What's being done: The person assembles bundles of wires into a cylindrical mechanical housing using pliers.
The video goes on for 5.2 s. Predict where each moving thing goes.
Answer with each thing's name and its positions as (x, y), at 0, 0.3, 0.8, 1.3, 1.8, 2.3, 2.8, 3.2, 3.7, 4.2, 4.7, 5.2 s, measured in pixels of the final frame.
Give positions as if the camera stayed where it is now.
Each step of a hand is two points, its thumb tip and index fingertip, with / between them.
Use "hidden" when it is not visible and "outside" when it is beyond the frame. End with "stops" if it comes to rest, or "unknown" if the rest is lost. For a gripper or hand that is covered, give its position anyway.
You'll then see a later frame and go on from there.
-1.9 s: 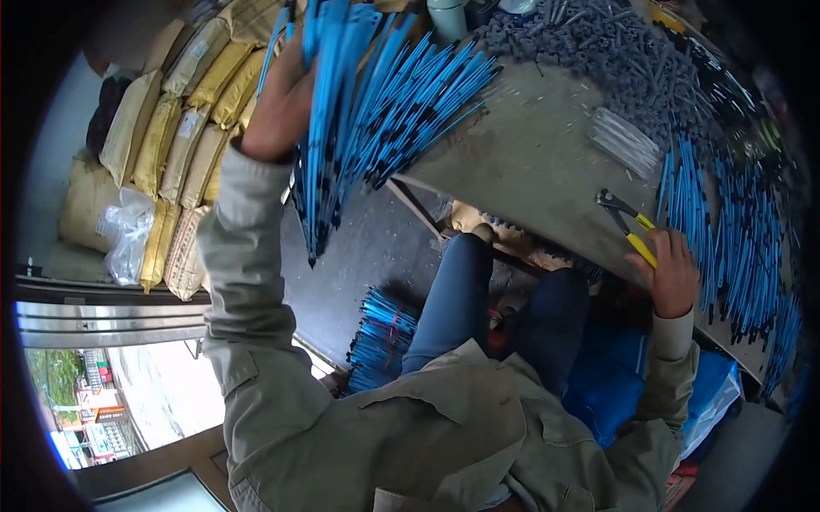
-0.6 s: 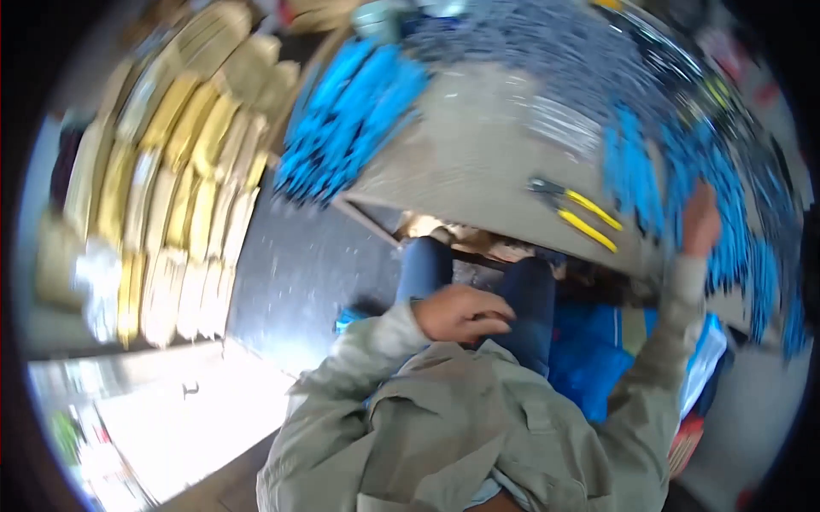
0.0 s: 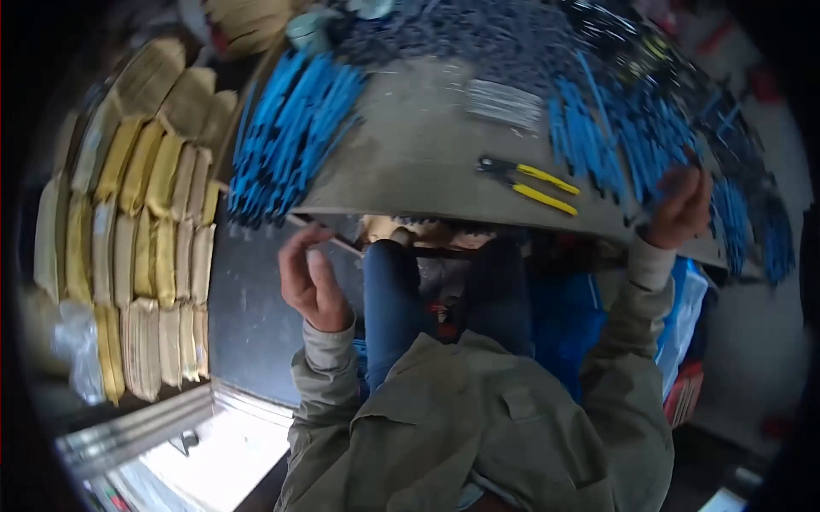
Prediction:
bunch of blue ribs with black tips: (669, 186) (483, 234) (460, 255) (471, 253) (485, 266) (470, 212) (466, 243) (494, 275) (478, 227) (448, 246) (464, 260) (477, 267)
left hand: (315, 241)/(286, 218) (462, 209)/(447, 156) (444, 210)/(451, 218) (456, 215)/(456, 219) (466, 242)/(480, 244) (447, 185)/(463, 173) (432, 207)/(448, 204) (485, 237)/(505, 242) (465, 197)/(481, 183) (432, 217)/(434, 202) (442, 222)/(465, 238) (475, 231)/(490, 237)
right hand: (693, 173)/(687, 151) (555, 245)/(551, 223) (601, 121)/(600, 123) (603, 141)/(604, 135) (616, 135)/(622, 136) (614, 239)/(625, 233) (593, 131)/(596, 130) (607, 131)/(613, 134) (566, 263)/(574, 258) (594, 138)/(605, 140) (632, 143)/(635, 136) (682, 144)/(688, 138)

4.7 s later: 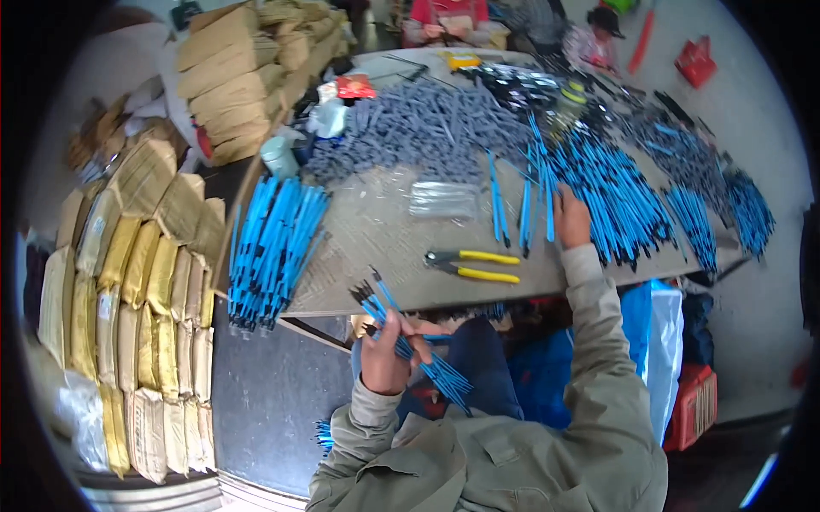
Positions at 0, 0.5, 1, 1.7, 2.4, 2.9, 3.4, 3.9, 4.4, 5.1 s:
bunch of blue ribs with black tips: (410, 343) (423, 347) (459, 338) (443, 284) (406, 315) (417, 332) (381, 296) (404, 306) (409, 323) (402, 303)
left hand: (386, 317)/(408, 326) (414, 319)/(430, 321) (466, 315)/(478, 319) (444, 251)/(459, 241) (404, 289)/(407, 278) (385, 303)/(392, 294) (360, 273)/(370, 261) (397, 292)/(403, 275) (390, 293)/(381, 279) (385, 282)/(378, 268)
right hand: (554, 197)/(556, 189) (590, 179)/(596, 169) (599, 184)/(588, 192) (519, 311)/(524, 308) (466, 343)/(459, 362) (500, 197)/(513, 200) (553, 282)/(548, 295) (477, 340)/(470, 353) (534, 220)/(545, 225) (539, 278)/(519, 298)

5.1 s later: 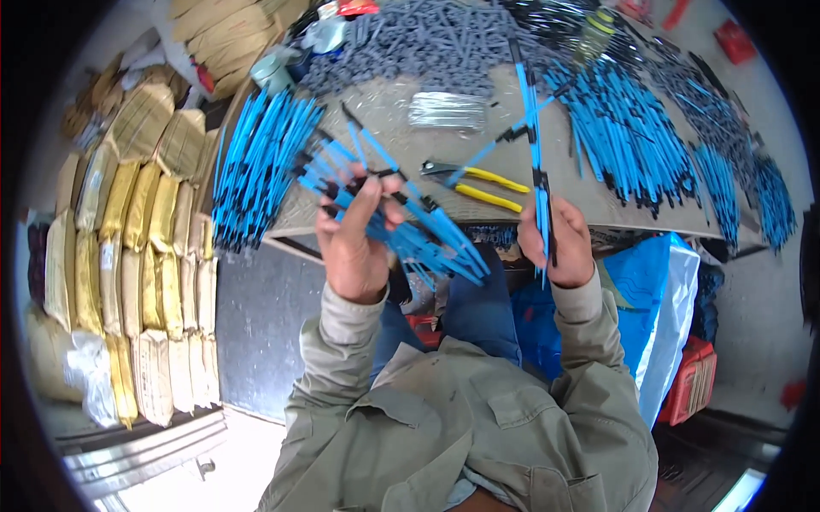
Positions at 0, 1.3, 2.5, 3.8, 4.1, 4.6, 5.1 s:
bunch of blue ribs with black tips: (388, 211) (396, 215) (411, 249) (414, 259) (408, 260) (407, 271) (412, 275)
left hand: (368, 186)/(362, 171) (418, 220)/(415, 188) (426, 268)/(428, 251) (418, 260)/(427, 243) (411, 257)/(421, 245) (409, 264)/(422, 255) (410, 269)/(424, 262)
right hand: (552, 198)/(528, 218) (455, 261)/(452, 252) (472, 212)/(458, 204) (569, 115)/(578, 105) (578, 139)/(589, 135) (583, 130)/(595, 131) (545, 97)/(558, 108)

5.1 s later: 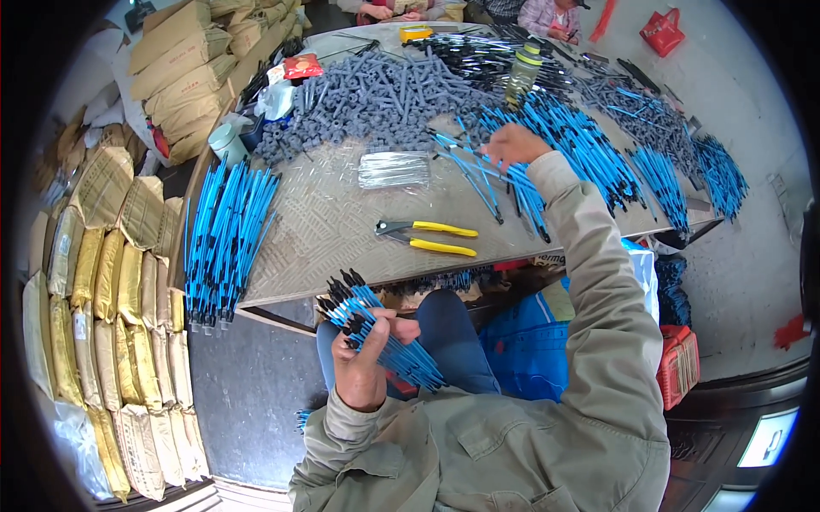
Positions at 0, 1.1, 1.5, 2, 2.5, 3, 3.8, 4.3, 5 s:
yellow-handled pliers: (424, 236) (424, 236) (424, 236) (424, 236) (424, 236) (424, 236) (434, 219) (440, 216) (451, 210)
bunch of blue ribs with black tips: (382, 330) (343, 304) (360, 281) (333, 286) (345, 293) (317, 262) (356, 281) (357, 269) (353, 268)
left hand: (379, 325)/(390, 317) (339, 282)/(350, 272) (348, 267)/(362, 252) (363, 292)/(364, 278) (390, 316)/(390, 284) (347, 321)/(371, 266) (383, 313)/(387, 294) (364, 277)/(381, 269) (370, 280)/(374, 259)
right hand: (482, 142)/(495, 150) (543, 212)/(553, 208) (431, 286)/(439, 275) (432, 283)/(409, 241) (409, 290)/(346, 318) (408, 332)/(360, 336) (440, 233)/(434, 204) (393, 174)/(395, 171) (404, 248)/(387, 240)

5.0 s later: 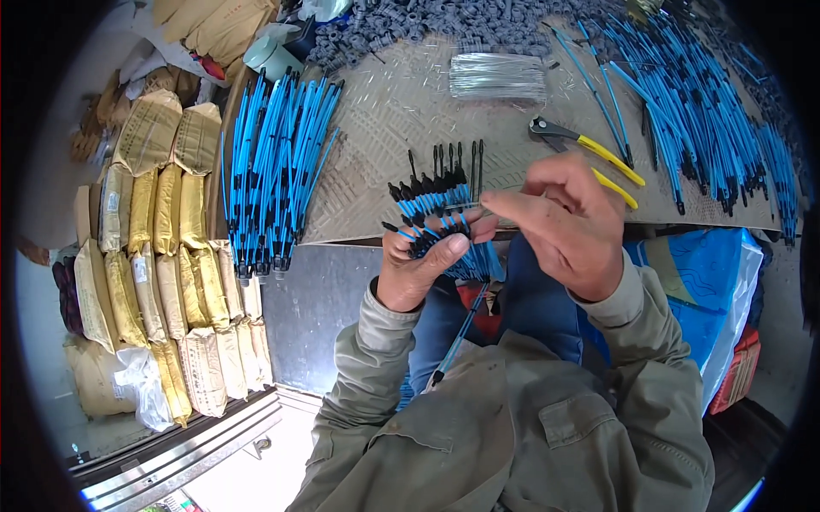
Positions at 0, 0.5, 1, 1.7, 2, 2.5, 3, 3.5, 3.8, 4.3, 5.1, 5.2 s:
thin silver wire: (461, 205) (458, 200) (453, 207) (438, 215) (436, 218) (439, 207) (428, 216) (431, 221) (436, 220) (439, 202) (419, 204) (420, 202)
left hand: (464, 241)/(473, 208) (461, 243)/(467, 210) (463, 241)/(468, 212) (457, 241)/(451, 225) (462, 239)/(465, 222) (445, 251)/(454, 221) (446, 253)/(451, 217) (459, 257)/(457, 212) (469, 254)/(464, 219) (475, 240)/(483, 222) stops
right hand: (520, 205)/(498, 196) (521, 205)/(496, 190) (515, 210)/(491, 201) (502, 210)/(483, 200) (494, 211)/(481, 200) (489, 206)/(482, 196) (485, 216)/(476, 203) (489, 220)/(473, 205) (487, 217)/(470, 205) (492, 66)/(494, 66) (530, 164)/(512, 151) (535, 167)/(513, 152)

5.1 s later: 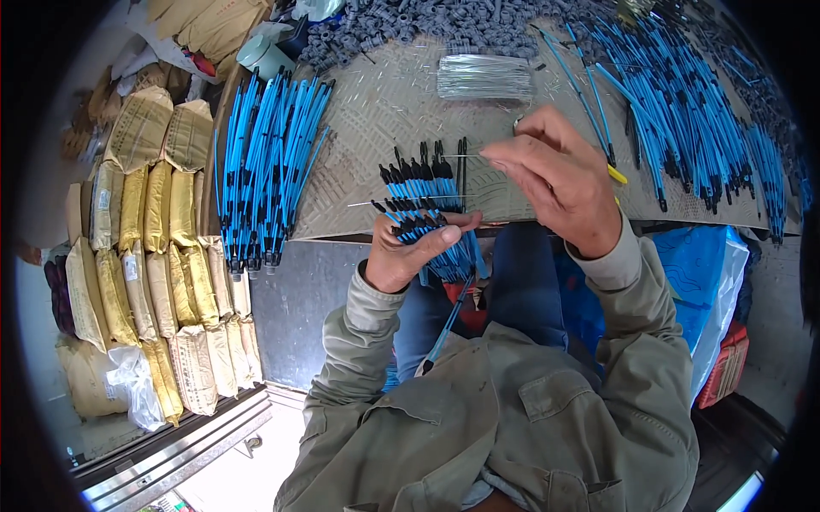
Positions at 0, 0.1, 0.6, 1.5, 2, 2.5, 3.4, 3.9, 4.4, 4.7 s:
thin silver wire: (461, 156) (459, 156) (452, 158) (448, 157) (448, 158) (453, 159) (444, 164) (441, 167) (429, 172) (423, 170)
right hand: (512, 163)/(496, 151) (517, 167)/(496, 153) (515, 166)/(488, 149) (514, 165)/(493, 150) (512, 172)/(497, 159) (514, 176)/(499, 163) (487, 166)/(476, 156) (477, 170)/(471, 160) (456, 174)/(449, 153) (442, 181)/(440, 165)

